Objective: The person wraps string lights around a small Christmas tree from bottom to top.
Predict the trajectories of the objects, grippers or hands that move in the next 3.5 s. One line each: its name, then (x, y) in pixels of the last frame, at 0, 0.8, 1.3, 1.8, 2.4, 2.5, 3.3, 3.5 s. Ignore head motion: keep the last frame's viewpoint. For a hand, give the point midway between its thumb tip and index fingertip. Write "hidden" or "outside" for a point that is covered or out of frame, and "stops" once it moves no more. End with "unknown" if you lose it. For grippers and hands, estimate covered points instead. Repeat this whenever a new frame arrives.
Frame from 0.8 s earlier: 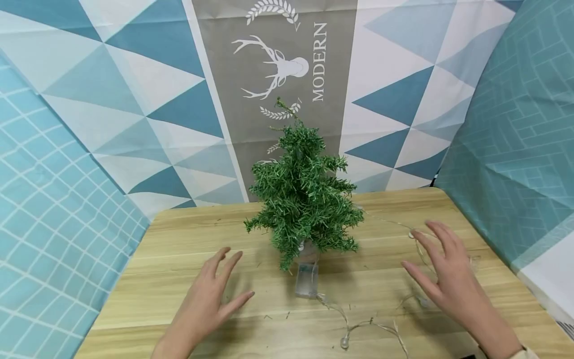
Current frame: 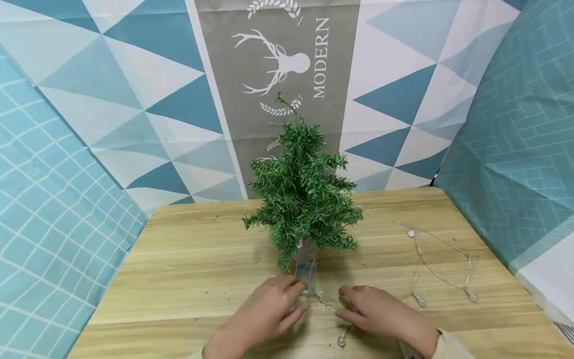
string lights with battery box: (346, 319) (334, 290) (373, 281) (361, 266) (374, 253) (370, 248) (361, 241) (361, 233)
left hand: (302, 298) (319, 296) (315, 282) (326, 277) (307, 261) (305, 259) (296, 251) (297, 250)
right hand: (332, 306) (333, 300) (360, 271) (369, 267) (402, 257) (403, 250) (393, 238) (397, 225)

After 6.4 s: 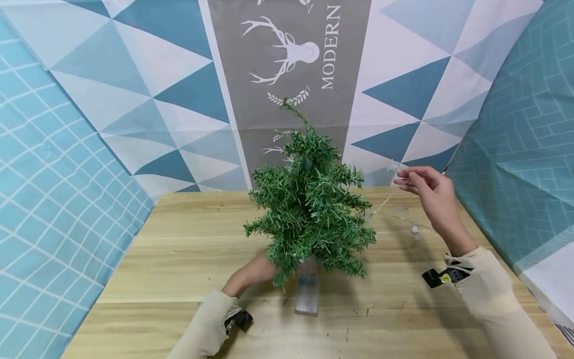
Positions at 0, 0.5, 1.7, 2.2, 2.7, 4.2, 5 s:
string lights with battery box: (386, 200) (409, 181) (393, 193) (379, 162) (343, 130) (289, 121) (276, 130)
right hand: (404, 173) (422, 170) (382, 132) (372, 95) (343, 86) (361, 135) (374, 135)

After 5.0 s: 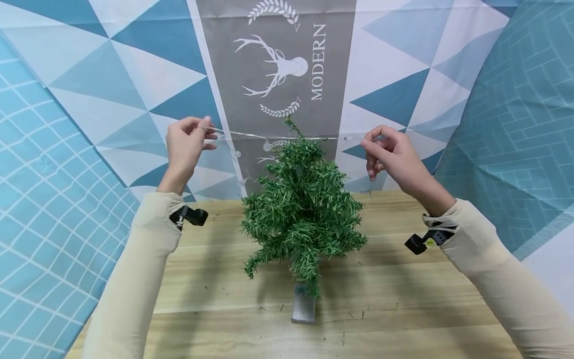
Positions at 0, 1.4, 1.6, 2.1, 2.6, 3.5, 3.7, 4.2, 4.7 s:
string lights with battery box: (267, 141) (218, 240) (217, 237) (203, 196) (186, 245) (207, 282) (217, 280) (210, 277) (201, 276)
left hand: (206, 121) (177, 179) (175, 175) (193, 164) (174, 203) (180, 227) (173, 212) (165, 200) (146, 196)
right hand: (360, 144) (342, 193) (344, 179) (343, 182) (342, 191) (352, 197) (347, 202) (341, 199) (326, 191)

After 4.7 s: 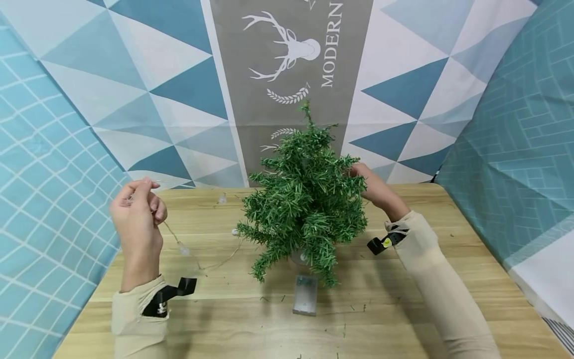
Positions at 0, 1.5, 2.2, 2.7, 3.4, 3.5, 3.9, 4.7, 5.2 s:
string lights with battery box: (203, 267) (228, 275) (252, 241) (268, 256) (315, 263) (317, 264) (325, 269) (354, 263) (371, 236)
left hand: (146, 182) (230, 229) (229, 234) (238, 252) (271, 259) (271, 260) (272, 258) (284, 258) (277, 251)
right hand: (333, 184) (244, 281) (254, 282) (299, 289) (367, 282) (371, 282) (385, 293) (398, 263) (413, 218)

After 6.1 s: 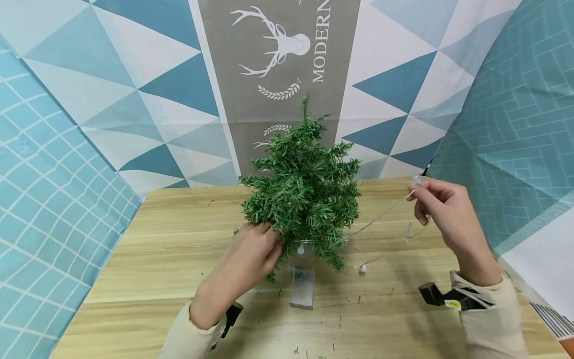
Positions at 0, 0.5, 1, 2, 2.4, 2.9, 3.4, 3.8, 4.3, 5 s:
string lights with battery box: (381, 216) (381, 207) (385, 186) (388, 185) (396, 194) (403, 197) (406, 191) (385, 171) (389, 132) (357, 102)
left hand: (272, 247) (273, 247) (257, 237) (374, 239) (362, 230) (354, 231) (355, 250) (328, 267) (233, 166) (250, 112)
right hand: (407, 192) (408, 187) (401, 169) (404, 179) (427, 188) (458, 182) (446, 154) (410, 138) (390, 116) (362, 93)

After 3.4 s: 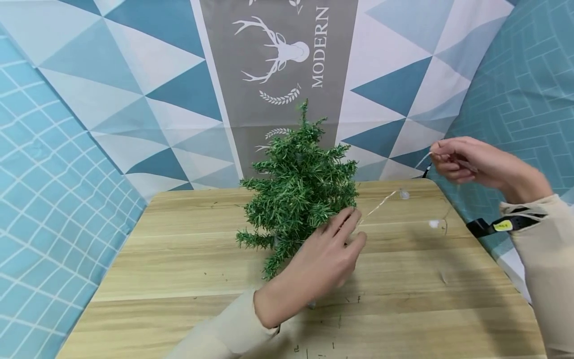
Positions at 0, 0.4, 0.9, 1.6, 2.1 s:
string lights with battery box: (402, 191) (381, 172) (385, 135) (355, 106) (324, 103)
left hand: (353, 247) (325, 262) (236, 168) (252, 117) (287, 90)
right hand: (440, 156) (405, 140) (386, 119) (359, 98) (326, 89)

